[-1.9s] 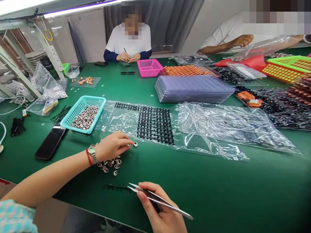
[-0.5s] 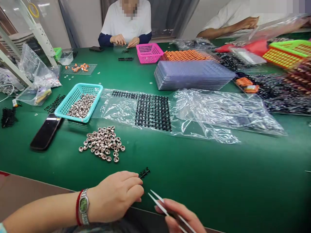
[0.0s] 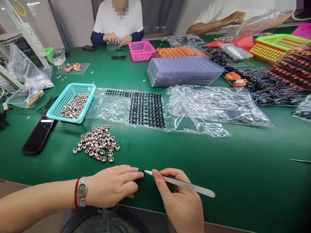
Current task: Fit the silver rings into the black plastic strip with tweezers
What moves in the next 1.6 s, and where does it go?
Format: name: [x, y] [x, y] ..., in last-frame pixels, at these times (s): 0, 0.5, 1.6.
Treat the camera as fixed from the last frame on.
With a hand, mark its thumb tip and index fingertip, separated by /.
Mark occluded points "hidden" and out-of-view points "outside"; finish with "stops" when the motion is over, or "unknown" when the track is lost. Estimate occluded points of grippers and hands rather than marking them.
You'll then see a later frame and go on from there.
metal tweezers: [179, 183] [179, 189] [187, 187]
black plastic strip: [141, 171] [141, 171] [119, 171]
left hand: [136, 196]/[132, 194] [133, 193]/[134, 193] [125, 185]/[124, 180]
right hand: [154, 171]/[158, 179] [154, 173]/[155, 177] [163, 172]/[161, 178]

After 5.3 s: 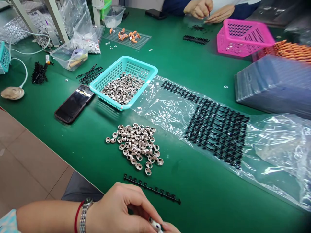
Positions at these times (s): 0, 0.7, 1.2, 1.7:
left hand: outside/[166, 232] [124, 102]/[131, 89] [146, 170]/[145, 178] [149, 185]/[152, 193]

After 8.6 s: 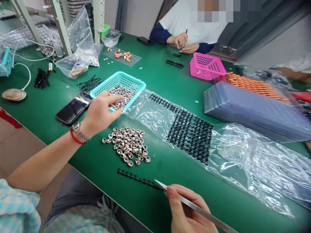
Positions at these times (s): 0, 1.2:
metal tweezers: [194, 207] [197, 213]
left hand: [121, 111]/[124, 100] [135, 180]/[137, 188]

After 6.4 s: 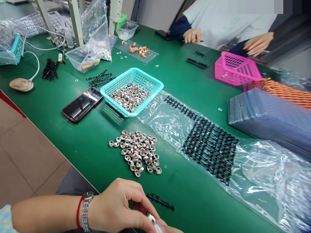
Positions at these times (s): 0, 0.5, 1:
left hand: outside/[162, 227] outside/[162, 225] [136, 118]/[142, 109]

